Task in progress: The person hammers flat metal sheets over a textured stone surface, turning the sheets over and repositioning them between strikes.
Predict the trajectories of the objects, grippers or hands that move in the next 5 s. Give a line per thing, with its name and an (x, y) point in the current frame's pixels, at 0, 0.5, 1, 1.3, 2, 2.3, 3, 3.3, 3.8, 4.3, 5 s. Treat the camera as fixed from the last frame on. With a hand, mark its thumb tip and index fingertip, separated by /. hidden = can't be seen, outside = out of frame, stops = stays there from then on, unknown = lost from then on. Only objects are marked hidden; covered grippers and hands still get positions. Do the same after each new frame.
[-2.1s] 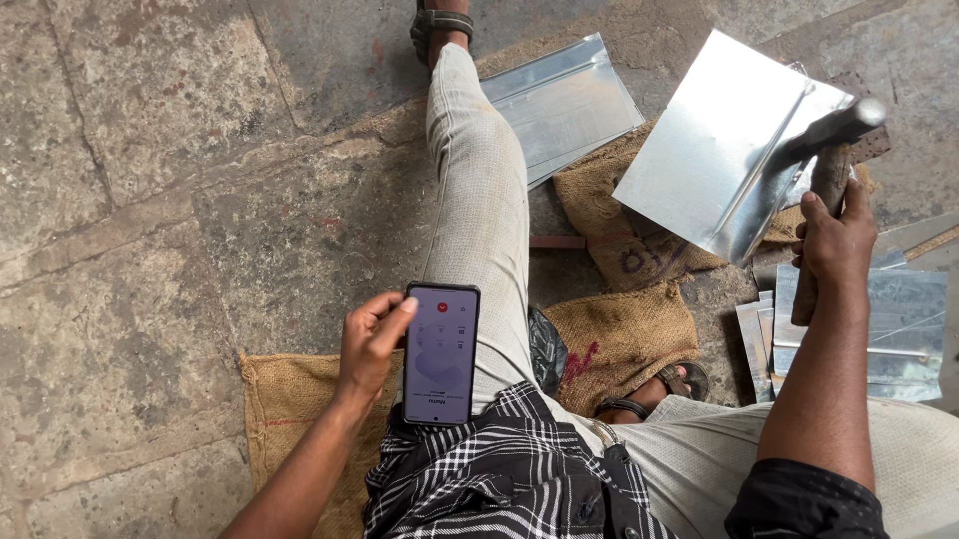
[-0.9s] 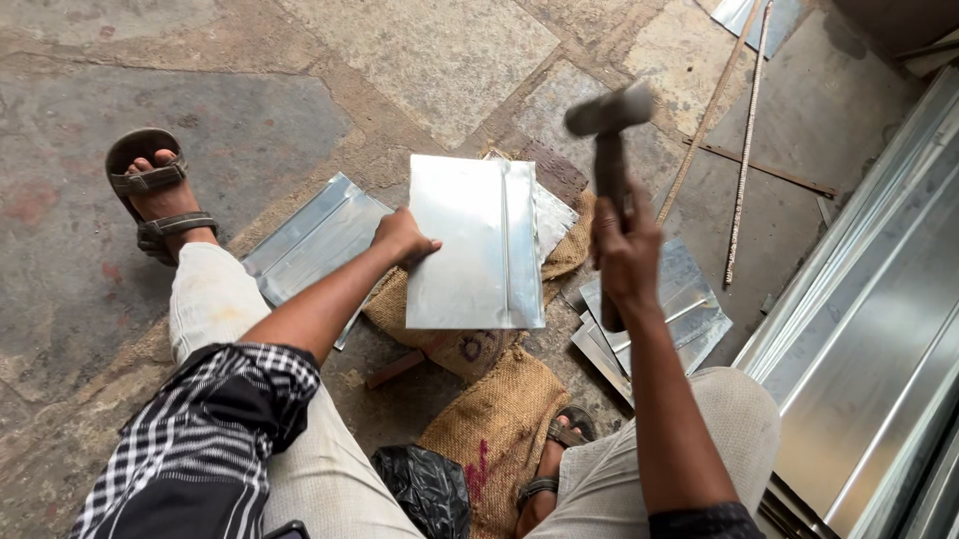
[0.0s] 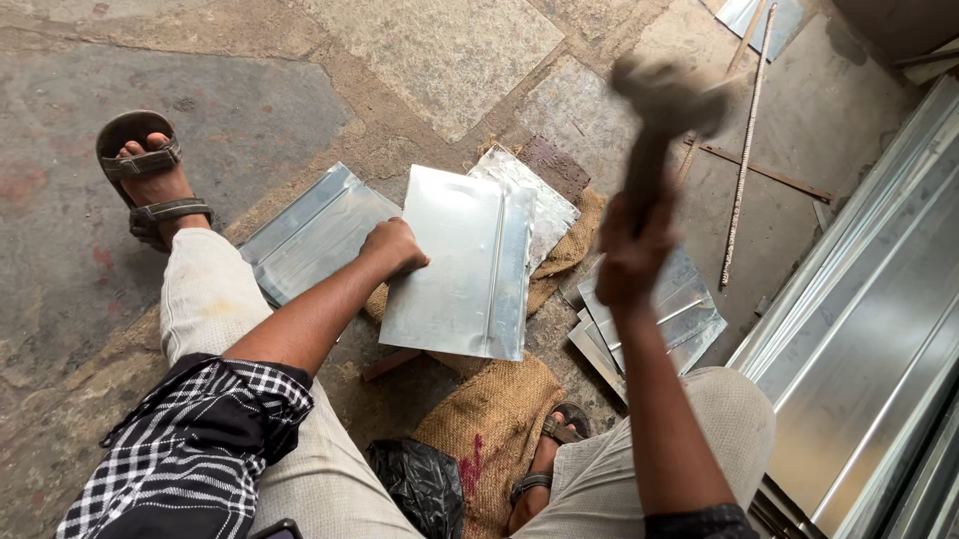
short-handled sledge hammer: (652, 150) (664, 154) (601, 176) (596, 172) (633, 163) (573, 202) (749, 143) (557, 219) (601, 194) (688, 162) (610, 198)
shiny ribbed metal sheet: (457, 264) (456, 268) (458, 262) (459, 260) (457, 262) (456, 259) (454, 253) (454, 244) (456, 244) (459, 245) (459, 233)
left hand: (428, 263)/(392, 231) (426, 265)/(394, 240) (427, 262)/(393, 239) (425, 262)/(391, 236) (425, 258)/(395, 238) (423, 255)/(393, 236) (426, 248)/(400, 230) (424, 242)/(398, 224) (426, 240)/(399, 224) stops
right hand: (619, 198)/(637, 165) (623, 201)/(647, 169) (584, 215)/(602, 181) (586, 207)/(597, 179) (611, 210)/(626, 177) (567, 240)/(580, 212) (693, 215)/(725, 186) (556, 258)/(580, 231) (586, 240)/(609, 203) (637, 230)/(681, 188) (590, 245)/(617, 202)

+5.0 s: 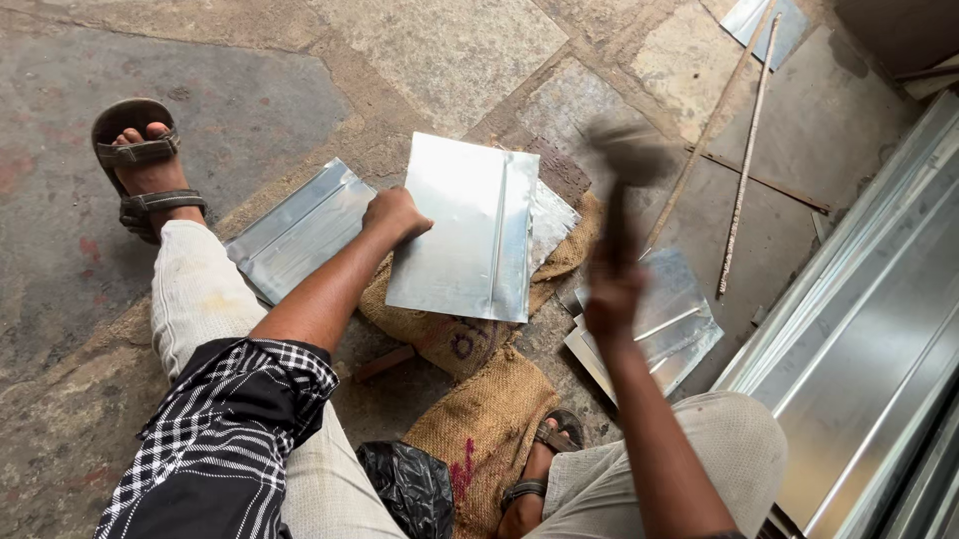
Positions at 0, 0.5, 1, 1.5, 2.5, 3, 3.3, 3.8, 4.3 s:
short-handled sledge hammer: (622, 199) (702, 164) (660, 164) (590, 202) (554, 242) (572, 224) (554, 242) (560, 240) (554, 252)
shiny ribbed metal sheet: (463, 228) (463, 223) (467, 215) (461, 210) (462, 206) stops
left hand: (431, 227)/(400, 209) (432, 221)/(399, 199) (433, 213)/(404, 195) (427, 213)/(397, 195) (428, 209)/(399, 195) (432, 209)/(400, 191) (434, 207)/(400, 189) (443, 228)/(397, 200) (447, 231)/(398, 203)
right hand: (599, 245)/(629, 204) (653, 242)/(701, 202) (640, 228)/(665, 187) (592, 249)/(611, 213) (564, 269)/(572, 238) (573, 266)/(584, 239) (556, 277)/(568, 255) (559, 274)/(571, 255) (551, 281)/(568, 258)

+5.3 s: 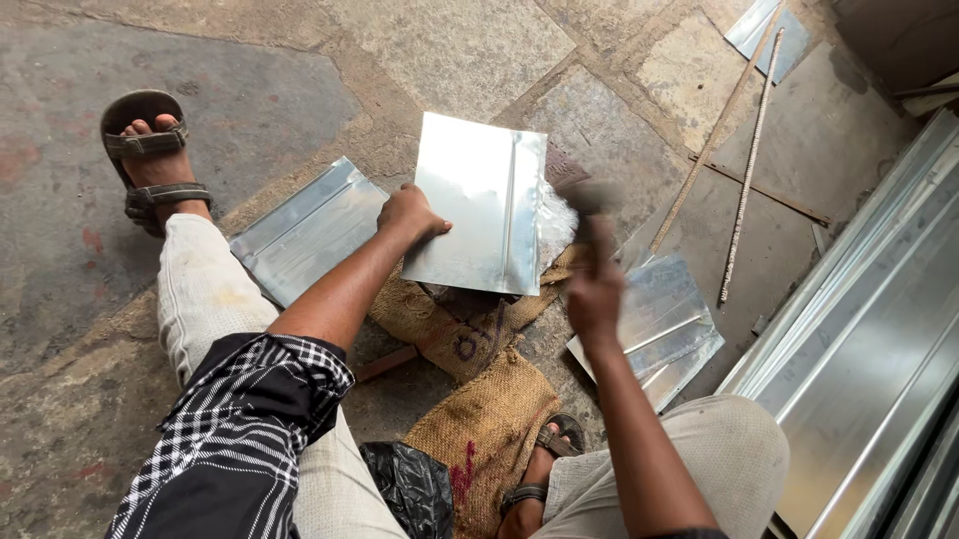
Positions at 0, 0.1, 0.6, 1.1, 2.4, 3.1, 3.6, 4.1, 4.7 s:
short-handled sledge hammer: (592, 234) (568, 238) (655, 202) (641, 213) (613, 220) (582, 230) (600, 227) (625, 212) (569, 245)
right hand: (577, 243)/(589, 212) (564, 251)/(579, 227) (647, 224)/(674, 185) (634, 234)/(655, 196) (609, 238)/(625, 205) (583, 247)/(595, 220) (593, 238)/(598, 211) (619, 232)/(641, 198) (570, 259)/(578, 229)

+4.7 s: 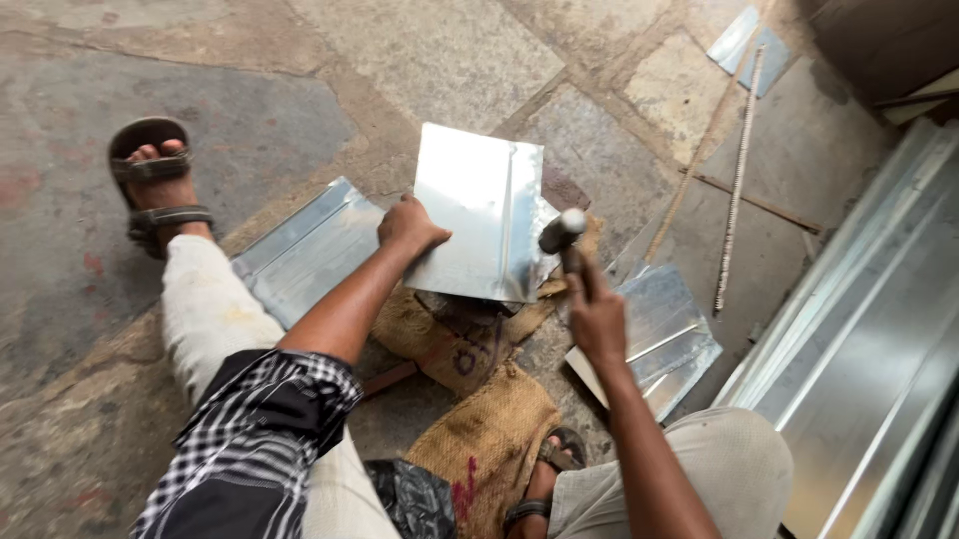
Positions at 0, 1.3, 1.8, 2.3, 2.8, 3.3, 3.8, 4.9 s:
short-handled sledge hammer: (571, 259) (566, 269) (603, 255) (646, 255) (657, 245) (643, 265) (654, 247) (588, 271)
shiny ribbed metal sheet: (474, 213) (471, 201) (474, 199) (473, 196) (474, 193) (473, 194) (475, 192) (475, 183)
left hand: (451, 232)/(405, 197) (448, 226)/(401, 190) (448, 223)/(400, 190) (448, 221)/(402, 188) (449, 219)/(400, 188) (448, 218)/(399, 187) (451, 217)/(401, 187) (448, 210)/(400, 182)
right hand: (572, 273)/(580, 243) (566, 287)/(581, 257) (599, 271)/(618, 239) (633, 281)/(657, 244) (648, 267)/(666, 238) (621, 270)/(625, 252) (648, 274)/(674, 235) (584, 290)/(588, 255)

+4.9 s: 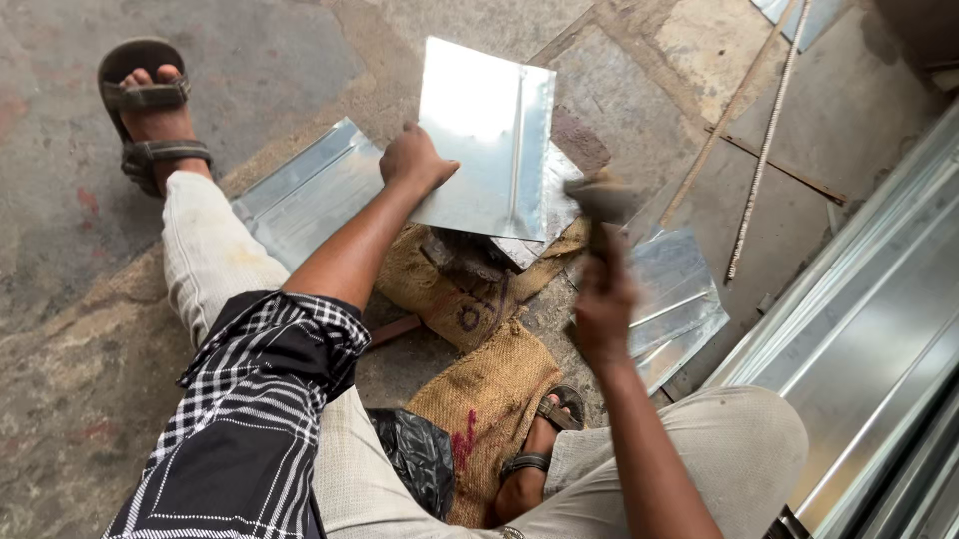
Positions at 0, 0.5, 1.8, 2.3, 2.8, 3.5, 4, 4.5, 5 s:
short-handled sledge hammer: (601, 235) (634, 227) (658, 231) (602, 233) (575, 240) (567, 238) (635, 222) (627, 214) (609, 212)
shiny ribbed metal sheet: (484, 139) (477, 146) (479, 146) (477, 151) (476, 152) (480, 168) (484, 164) (488, 168) (486, 172)
left hand: (455, 167)/(405, 135) (452, 171)/(401, 141) (455, 177)/(401, 139) (454, 178)/(398, 137) (452, 179)/(399, 138) (454, 189)/(403, 138) (457, 191)/(405, 140) stops
right hand: (595, 254)/(602, 218) (618, 249)/(644, 215) (631, 246)/(658, 217) (592, 239)/(603, 213) (566, 255)/(574, 233) (557, 248)/(565, 231) (612, 226)/(621, 208) (612, 224)/(624, 200) (599, 225)/(615, 193)

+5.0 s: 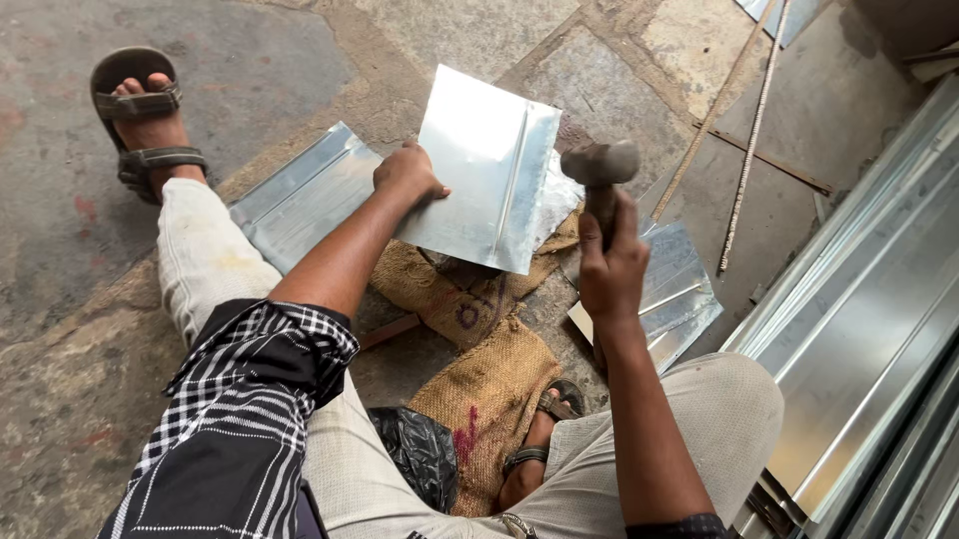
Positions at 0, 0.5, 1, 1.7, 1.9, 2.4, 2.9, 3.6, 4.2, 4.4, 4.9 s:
short-handled sledge hammer: (599, 204) (588, 211) (581, 213) (562, 230) (606, 205) (568, 219) (571, 220) (562, 216) (678, 200) (710, 203) (652, 185)
shiny ribbed metal sheet: (479, 169) (478, 172) (478, 181) (471, 187) (474, 187) (478, 195) (481, 195) (477, 196) (478, 206) stops
left hand: (451, 195)/(401, 147) (448, 195)/(397, 146) (445, 202)/(399, 152) (442, 204)/(396, 155) (443, 209)/(398, 154) (442, 211)/(401, 163) (443, 213)/(402, 164) (442, 218)/(404, 171) stops
right hand: (590, 217)/(605, 185) (577, 222)/(589, 203) (567, 225)/(569, 207) (555, 241)/(559, 232) (598, 216)/(602, 198) (561, 226)/(566, 213) (560, 225)/(562, 214) (568, 216)/(570, 204) (665, 212)/(684, 183) (683, 234)/(722, 205) (637, 201)/(647, 172)

